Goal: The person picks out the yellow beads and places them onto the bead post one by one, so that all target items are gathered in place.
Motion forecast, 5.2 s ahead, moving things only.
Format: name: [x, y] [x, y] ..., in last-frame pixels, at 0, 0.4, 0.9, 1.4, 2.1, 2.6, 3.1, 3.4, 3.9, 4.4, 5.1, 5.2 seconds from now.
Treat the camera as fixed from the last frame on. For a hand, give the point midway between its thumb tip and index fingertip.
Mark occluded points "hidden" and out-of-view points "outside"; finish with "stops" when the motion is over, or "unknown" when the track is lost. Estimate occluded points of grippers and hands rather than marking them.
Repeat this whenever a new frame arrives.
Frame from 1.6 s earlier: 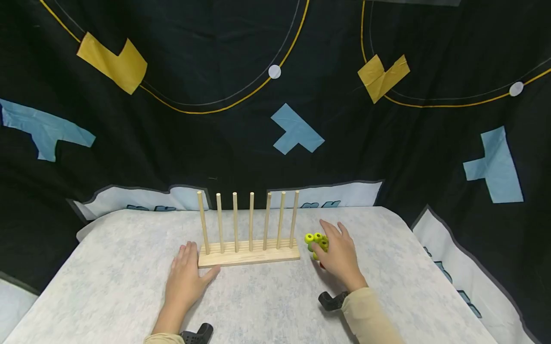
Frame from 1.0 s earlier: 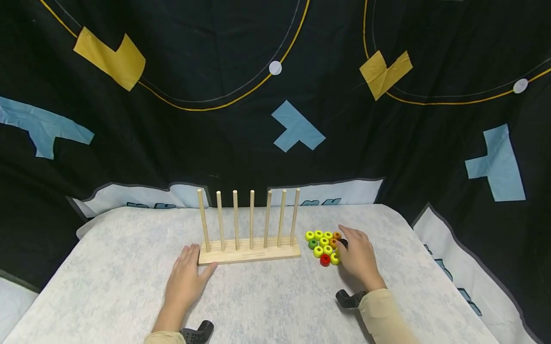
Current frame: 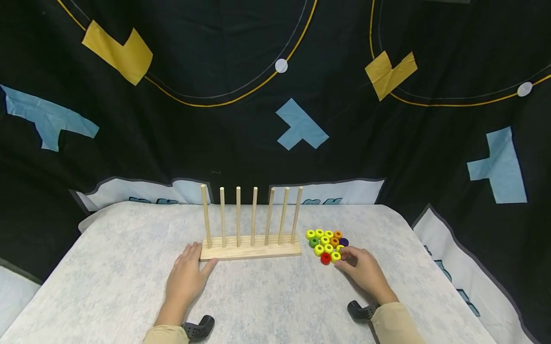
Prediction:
yellow bead: [336, 256] [335, 256] [335, 256] [337, 254] [320, 246] [294, 243] [268, 238] [245, 234] [228, 221] [220, 192] [210, 180] [207, 180]
right hand: [330, 256] [328, 256] [327, 256] [328, 254] [312, 246] [285, 244] [258, 240] [237, 236] [220, 222] [213, 193] [202, 182] [200, 182]

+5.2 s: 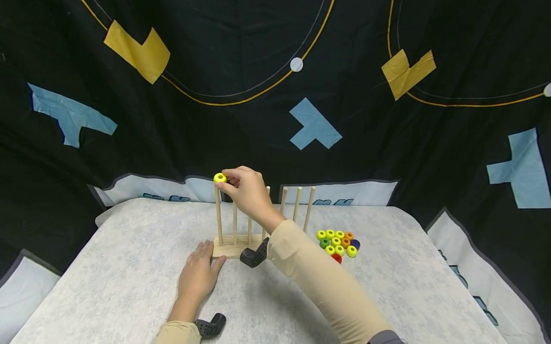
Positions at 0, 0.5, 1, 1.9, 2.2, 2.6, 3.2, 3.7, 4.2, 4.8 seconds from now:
yellow bead: [220, 179] [216, 182] [215, 186] [221, 243] stops
right hand: [214, 180] [211, 183] [210, 187] [211, 185] [217, 199] [222, 217] [243, 238] [270, 247] [305, 250] [340, 247]

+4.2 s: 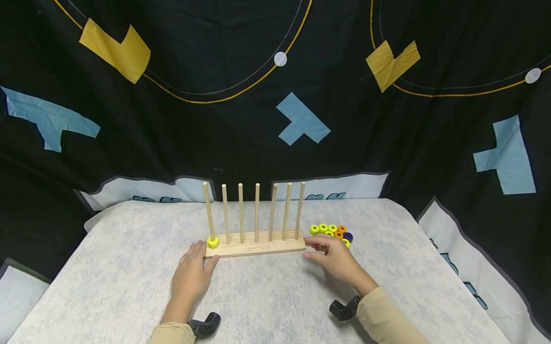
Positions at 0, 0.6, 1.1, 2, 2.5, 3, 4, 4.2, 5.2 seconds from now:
yellow bead: [346, 243] [346, 243] [345, 243] [345, 243] [333, 237] [308, 234] [242, 222] [231, 213] [212, 178]
right hand: [297, 246] [333, 241] [335, 241] [334, 242] [322, 235] [297, 233] [234, 223] [224, 214] [205, 179]

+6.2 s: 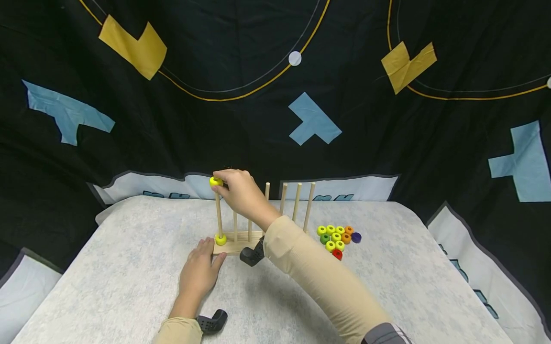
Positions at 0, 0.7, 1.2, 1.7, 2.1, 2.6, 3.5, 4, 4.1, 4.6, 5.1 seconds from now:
yellow bead: [215, 182] [221, 234] stops
right hand: [207, 182] [206, 183] [203, 184] [212, 208] [226, 232] [254, 246] [315, 223] [314, 223] [314, 224] [312, 226] [309, 225]

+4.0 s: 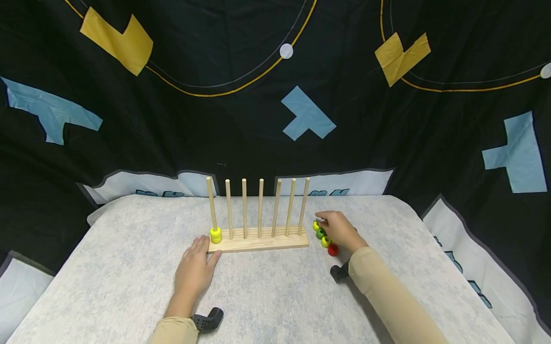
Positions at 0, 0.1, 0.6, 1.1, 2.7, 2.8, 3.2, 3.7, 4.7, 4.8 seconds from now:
yellow bead: [316, 226] [316, 226] [316, 226] [315, 226] [317, 219] [316, 219] [316, 224] [311, 231] [269, 225] [264, 222]
right hand: [310, 219] [309, 220] [307, 222] [305, 221] [306, 219] [306, 219] [307, 223] [301, 231] [260, 226] [255, 223]

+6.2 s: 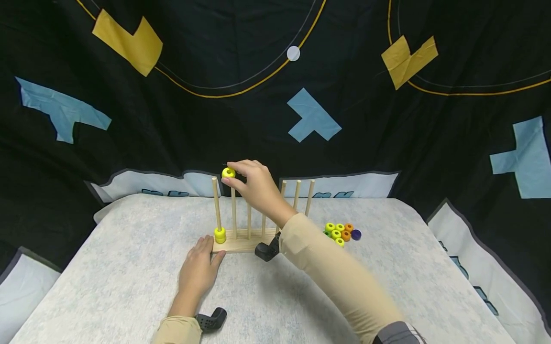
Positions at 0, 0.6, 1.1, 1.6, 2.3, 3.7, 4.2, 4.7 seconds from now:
yellow bead: [228, 173] [214, 176] [214, 181] [214, 182] [221, 227] stops
right hand: [219, 173] [205, 177] [205, 182] [206, 183] [207, 182] [234, 223] [255, 240] [278, 246]

